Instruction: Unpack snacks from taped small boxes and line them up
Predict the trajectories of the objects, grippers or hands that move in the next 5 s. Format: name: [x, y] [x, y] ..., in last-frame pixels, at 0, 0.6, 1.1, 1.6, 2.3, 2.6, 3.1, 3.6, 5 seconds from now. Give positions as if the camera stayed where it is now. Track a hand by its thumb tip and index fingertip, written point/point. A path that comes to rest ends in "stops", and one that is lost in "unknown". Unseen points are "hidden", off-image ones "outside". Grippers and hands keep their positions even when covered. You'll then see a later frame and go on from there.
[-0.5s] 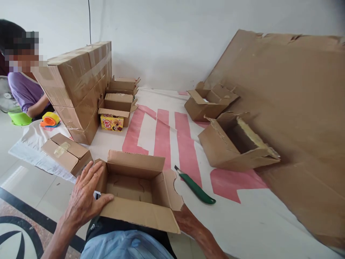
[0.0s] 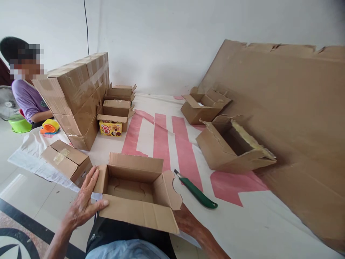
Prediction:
empty open cardboard box: [136, 191] [112, 135] [111, 130] [112, 126] [110, 129] [110, 129] [110, 129] [110, 129] [114, 113]
green utility knife: [196, 192] [196, 192] [196, 192] [192, 183] [191, 187] [190, 185] [190, 180] [193, 178] [193, 177]
small taped cardboard box: [67, 163] [67, 163] [67, 163] [67, 163] [67, 163] [67, 163] [67, 165] [82, 166] [126, 180]
left hand: [105, 198]/[100, 169] [112, 168]/[112, 160] [117, 146]/[110, 146] [114, 140]/[108, 142] [122, 173]/[123, 166] [92, 165]/[96, 166] [50, 149]/[44, 149] [68, 150]/[64, 153] [115, 122]/[112, 128]

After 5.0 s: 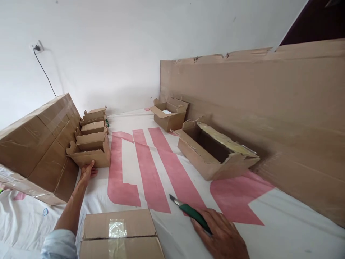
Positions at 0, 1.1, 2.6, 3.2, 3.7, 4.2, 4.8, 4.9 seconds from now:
green utility knife: [193, 214] [195, 242] hidden hidden hidden hidden outside hidden
small taped cardboard box: [121, 241] [126, 235] [135, 236] [135, 237] [136, 237] [135, 236] [133, 240] [133, 240]
left hand: [94, 160]/[94, 166] [90, 238]/[94, 219] [93, 247]/[97, 233] [93, 246]/[97, 235] [93, 249]/[97, 235] [93, 251]/[97, 235] [91, 251]/[88, 246] [90, 253]/[88, 258]
right hand: [194, 218]/[193, 211] [194, 222]/[195, 218] outside/[148, 254] [136, 251]/[129, 248] [128, 243]/[130, 236] [173, 233]/[175, 229] [183, 233]/[182, 224] [179, 227]/[175, 213]

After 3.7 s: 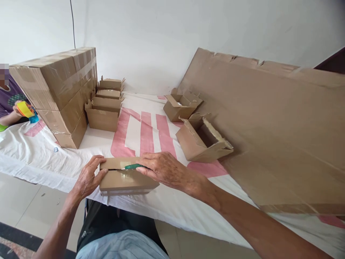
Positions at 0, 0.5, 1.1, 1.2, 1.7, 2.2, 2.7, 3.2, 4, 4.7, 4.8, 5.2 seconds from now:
green utility knife: hidden hidden [180, 177] [193, 181] stops
small taped cardboard box: [128, 176] [127, 175] [125, 176] [125, 176] [125, 175] [125, 174] [124, 175] [122, 175] [123, 178] [123, 184] [123, 184] [126, 185]
left hand: [105, 168]/[108, 163] [105, 169]/[107, 163] [104, 168]/[102, 166] [104, 168]/[102, 172] [106, 168]/[109, 161] [110, 167]/[108, 153] [110, 168]/[110, 156] [109, 165]/[110, 155] [108, 165]/[110, 155] [112, 205]/[110, 154] [113, 204]/[110, 154] [112, 202]/[111, 153]
right hand: [136, 165]/[134, 166] [169, 164]/[167, 166] [163, 176]/[162, 174] [164, 171]/[162, 166] [146, 156]/[143, 157] [139, 149]/[141, 147] [136, 175]/[134, 171] [132, 181]/[133, 173] [141, 193]/[139, 186] [136, 203]/[135, 201] [134, 197]/[134, 191] [155, 178]/[152, 178]

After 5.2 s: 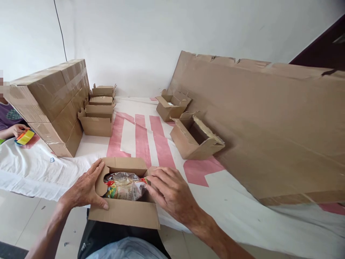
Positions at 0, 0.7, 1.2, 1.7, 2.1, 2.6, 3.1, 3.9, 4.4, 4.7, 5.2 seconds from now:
red and clear rice cracker bag: [125, 186] [125, 186] [125, 186] [125, 186] [125, 186] [125, 186] [125, 186] [123, 185] [122, 183] [123, 179] [117, 168]
left hand: [108, 210]/[105, 160] [109, 207]/[112, 171] [109, 207]/[110, 181] [110, 209]/[102, 185] [112, 208]/[102, 183] [113, 208]/[101, 185] [111, 207]/[102, 184] [111, 207]/[103, 184] [113, 206]/[104, 183] [113, 205]/[106, 177] [109, 196]/[107, 168]
right hand: [147, 182]/[145, 183] [154, 182]/[151, 182] [153, 181]/[151, 183] [153, 181]/[150, 182] [151, 178]/[148, 179] [145, 176]/[144, 177] [145, 176]/[142, 176] [143, 177]/[140, 179] [144, 176]/[145, 184] [140, 169]/[142, 177] [145, 118]/[152, 127]

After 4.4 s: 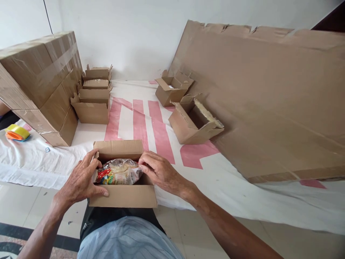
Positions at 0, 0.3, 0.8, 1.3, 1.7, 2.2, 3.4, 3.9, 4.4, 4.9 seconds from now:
small taped cardboard box: [121, 175] [121, 175] [123, 172] [119, 167] stops
red and clear rice cracker bag: [119, 173] [119, 170] [113, 148] [101, 104] [103, 95] [116, 101] [102, 95] [110, 94] [106, 101] [108, 110]
left hand: [110, 193]/[100, 171] [111, 192]/[103, 166] [106, 184]/[103, 157] [101, 147]/[103, 132] [87, 126]/[86, 107] [85, 124]/[80, 109] [80, 102]/[76, 103] [89, 108]/[85, 106] [96, 115]/[92, 115] [101, 123]/[95, 123]
right hand: [141, 163]/[142, 170] [137, 156]/[140, 164] [145, 97]/[153, 108] [99, 22]/[106, 28] [115, 66]/[116, 61] [131, 94]/[130, 84] [151, 76]/[140, 65] [121, 102]/[112, 101] [115, 103]/[113, 105] [116, 111]/[116, 112]

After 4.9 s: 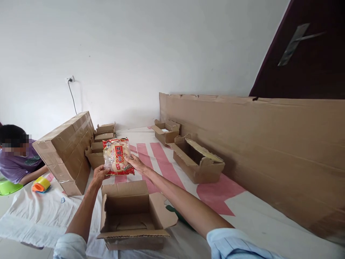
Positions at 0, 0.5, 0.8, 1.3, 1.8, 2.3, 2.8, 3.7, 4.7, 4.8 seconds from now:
red and clear rice cracker bag: [118, 157] [116, 147] [126, 151] [134, 162] [111, 165] [105, 169] [105, 165] [105, 160] stops
left hand: [112, 168]/[108, 169] [110, 159]/[109, 160] [119, 168]/[118, 166] [127, 176]/[126, 173] [108, 173]/[111, 180] [108, 172]/[109, 178] unknown
right hand: [123, 158]/[125, 158] [123, 153]/[123, 148] [135, 162]/[131, 154] [140, 174]/[136, 166] [117, 165]/[113, 162] [107, 164]/[104, 160] [128, 165]/[123, 161] [151, 178]/[149, 179] stops

